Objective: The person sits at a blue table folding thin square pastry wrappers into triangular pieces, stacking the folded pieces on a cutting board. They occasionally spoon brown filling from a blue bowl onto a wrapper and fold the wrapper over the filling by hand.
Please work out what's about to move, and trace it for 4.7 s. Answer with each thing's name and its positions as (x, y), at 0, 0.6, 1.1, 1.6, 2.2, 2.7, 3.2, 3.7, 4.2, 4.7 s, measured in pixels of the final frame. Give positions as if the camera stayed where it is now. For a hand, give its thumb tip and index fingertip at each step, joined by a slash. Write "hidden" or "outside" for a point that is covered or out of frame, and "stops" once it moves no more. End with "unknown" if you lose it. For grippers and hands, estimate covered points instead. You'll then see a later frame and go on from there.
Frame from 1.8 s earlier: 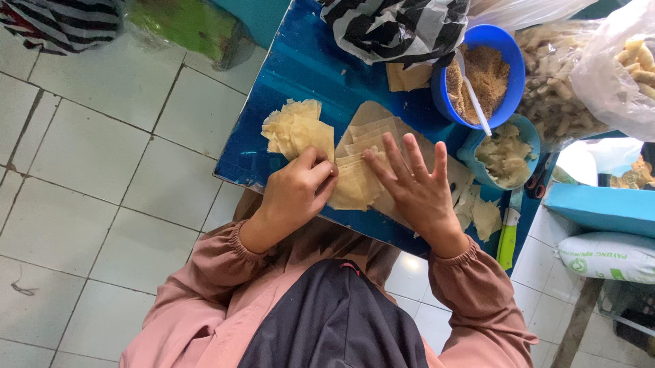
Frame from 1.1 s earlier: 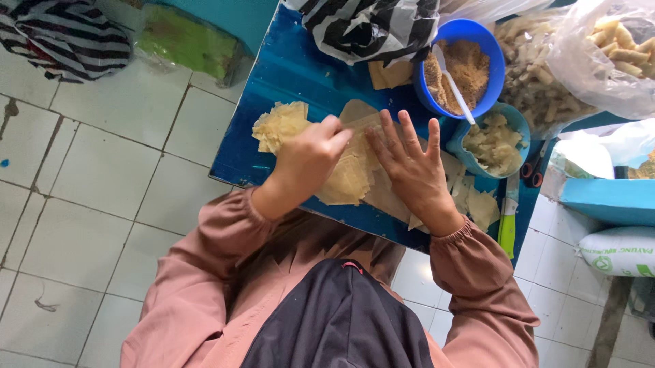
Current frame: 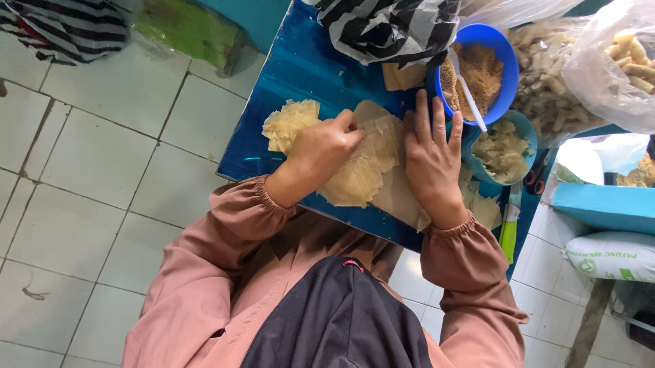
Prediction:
thin pastry wrapper: hidden hidden hidden hidden hidden hidden hidden (346, 178) (404, 170) (422, 173)
left hand: (349, 140)/(355, 140) (349, 142)/(356, 140) (351, 140)/(355, 140) (349, 142)/(355, 141) (349, 141)/(354, 139) (346, 141)/(356, 139) (347, 136)/(355, 127) (330, 165)/(325, 162) (330, 167)/(328, 163) (387, 179)/(393, 167)
right hand: (413, 142)/(410, 112) (453, 203)/(469, 165) (391, 155)/(379, 121) (475, 180)/(482, 143) (493, 185)/(508, 149) (472, 203)/(508, 156) (420, 212)/(443, 184) (342, 218)/(318, 208) (424, 176)/(435, 141) (424, 202)/(424, 175)

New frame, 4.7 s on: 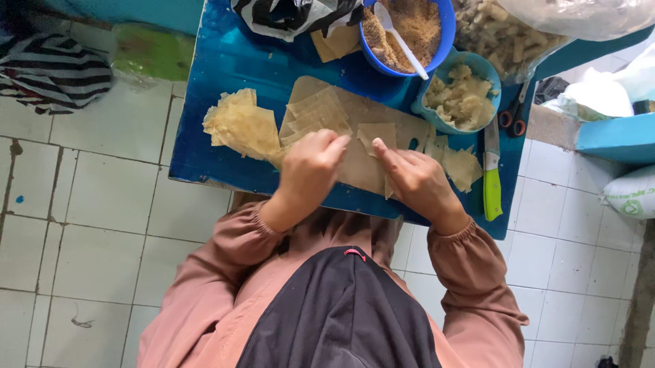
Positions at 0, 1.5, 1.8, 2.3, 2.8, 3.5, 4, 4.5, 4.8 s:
white plastic spoon: (402, 43) (459, 58) (459, 90) (398, 171) (438, 96) (409, 45) stops
left hand: (344, 151)/(346, 138) (361, 153)/(361, 143) (355, 152)/(361, 130) (357, 152)/(364, 122) (365, 153)/(372, 122) (368, 155)/(366, 133) (367, 156)/(366, 136) (360, 163)/(365, 157) (359, 162)/(362, 157)
right hand: (389, 167)/(376, 140) (490, 50)/(474, 52) (493, 87)/(476, 86) (404, 183)/(402, 175) (448, 108)/(462, 105) (388, 162)/(396, 163) (384, 152)/(395, 135) (381, 173)/(379, 158) (380, 155)/(386, 156)

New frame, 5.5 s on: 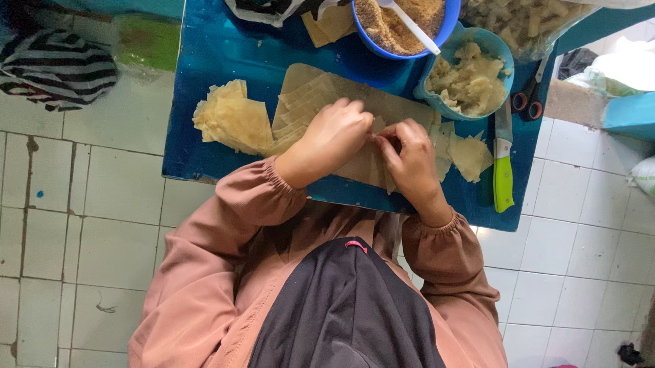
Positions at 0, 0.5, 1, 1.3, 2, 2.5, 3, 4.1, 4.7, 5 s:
white plastic spoon: (409, 24) (409, 24) (409, 24) (409, 24) (409, 24) (409, 24) (409, 24) (409, 24) (421, 17) (405, 3)
thin pastry wrapper: (376, 132) (367, 132) (372, 143) (374, 145) hidden hidden hidden hidden hidden hidden
thin pastry wrapper: hidden hidden hidden hidden (304, 149) (307, 153) (331, 163) (375, 156) stops
left hand: (367, 136)/(363, 132) (354, 123)/(359, 112) (359, 164)/(366, 142) (359, 158)/(369, 133) (281, 118)/(276, 109) (289, 133)/(284, 131) (287, 137)/(282, 132) (355, 155)/(356, 149) (362, 154)/(368, 135) (355, 160)/(359, 139)
right hand: (379, 138)/(383, 136) (373, 142)/(377, 136) (376, 157)/(378, 144) (380, 162)/(382, 139) outside (333, 185)/(319, 171) (369, 187)/(362, 180) (453, 108)/(464, 92) (446, 24)/(445, 22) outside

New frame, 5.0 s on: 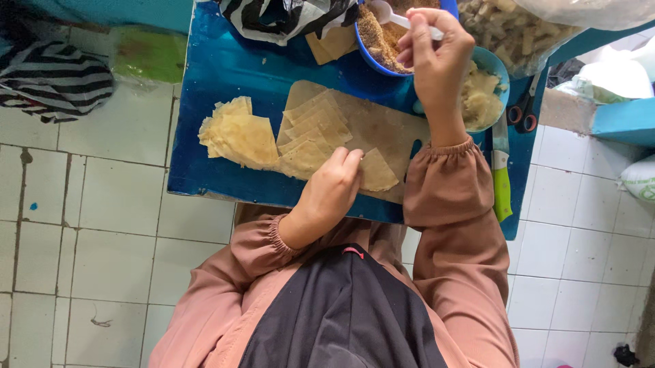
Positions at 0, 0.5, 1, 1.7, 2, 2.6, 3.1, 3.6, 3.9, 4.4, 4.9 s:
white plastic spoon: (404, 22) (431, 40) (435, 134) (387, 201) (429, 85) (415, 46) stops
left hand: (357, 173)/(361, 153) (357, 176)/(362, 155) (352, 177)/(359, 154) (357, 177)/(360, 142) (361, 178)/(368, 152) (366, 179)/(365, 173) (363, 178)/(367, 160) (358, 191)/(364, 179) (359, 186)/(364, 176) (362, 177)/(361, 171) (367, 165)/(367, 157)
right hand: (421, 16)/(410, 19) (461, 32)/(442, 36) (475, 139)/(457, 136) (398, 221)/(395, 215) (434, 98)/(442, 99) (389, 181)/(399, 183) (378, 175)/(389, 163) (384, 192)/(381, 180) (380, 176)/(385, 175) (380, 181)/(382, 175) (378, 176)/(379, 167)

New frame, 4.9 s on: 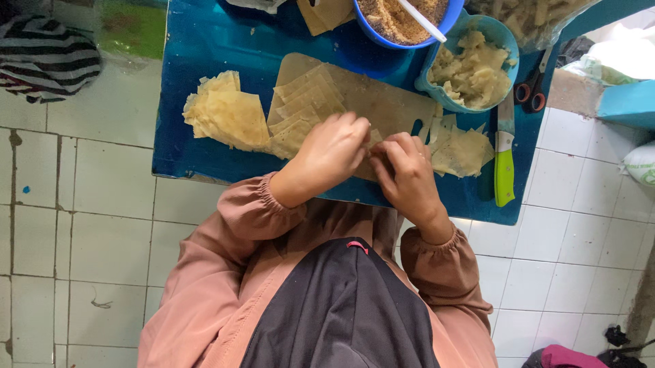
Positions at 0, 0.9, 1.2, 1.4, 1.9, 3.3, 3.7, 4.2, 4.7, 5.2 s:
white plastic spoon: (419, 17) (419, 17) (419, 17) (419, 17) (419, 17) (413, 10) outside outside (468, 24) (419, 166)
thin pastry wrapper: (372, 143) (376, 140) (377, 135) (373, 123) hidden hidden hidden hidden hidden hidden
thin pastry wrapper: hidden hidden hidden hidden (306, 140) (379, 149) (385, 148) (380, 149) (374, 148) (370, 147)
left hand: (365, 146)/(365, 138) (362, 156)/(366, 139) (353, 144)/(362, 119) (309, 129)/(307, 95) (276, 109)/(271, 105) (358, 153)/(353, 146) (360, 153)/(357, 151) (364, 152)/(365, 143) (353, 155)/(361, 130) (349, 154)/(356, 129)
right hand: (376, 158)/(377, 149) (381, 162)/(381, 144) (378, 155)/(379, 132) (381, 129)/(382, 112) outside (437, 42)/(438, 13) outside outside (504, 22)/(489, 13) (438, 169)/(426, 161)

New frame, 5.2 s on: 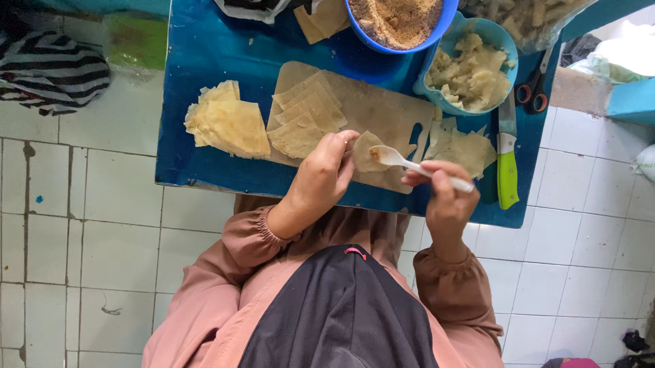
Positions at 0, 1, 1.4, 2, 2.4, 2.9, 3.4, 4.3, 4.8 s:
white plastic spoon: (420, 170) (425, 2) (423, 18) stops
thin pastry wrapper: (369, 152) (374, 152) (374, 152) (371, 149) (370, 149) (377, 149) (369, 148) (374, 147) (371, 133)
left hand: (349, 159)/(355, 134) (360, 159)/(362, 139) (364, 162)/(360, 151) (363, 163)/(361, 138) (359, 175)/(361, 161) (361, 156)/(368, 149) (362, 155)/(356, 148) (357, 155)/(361, 143) (318, 139)/(318, 117)
right hand: (439, 173)/(426, 165) (435, 2)/outside (390, 160)/(401, 162) (381, 159)/(386, 144) (383, 172)/(380, 163) (381, 161)/(384, 158) (378, 159)/(379, 153) (379, 154)/(379, 145) (377, 137)/(378, 119)

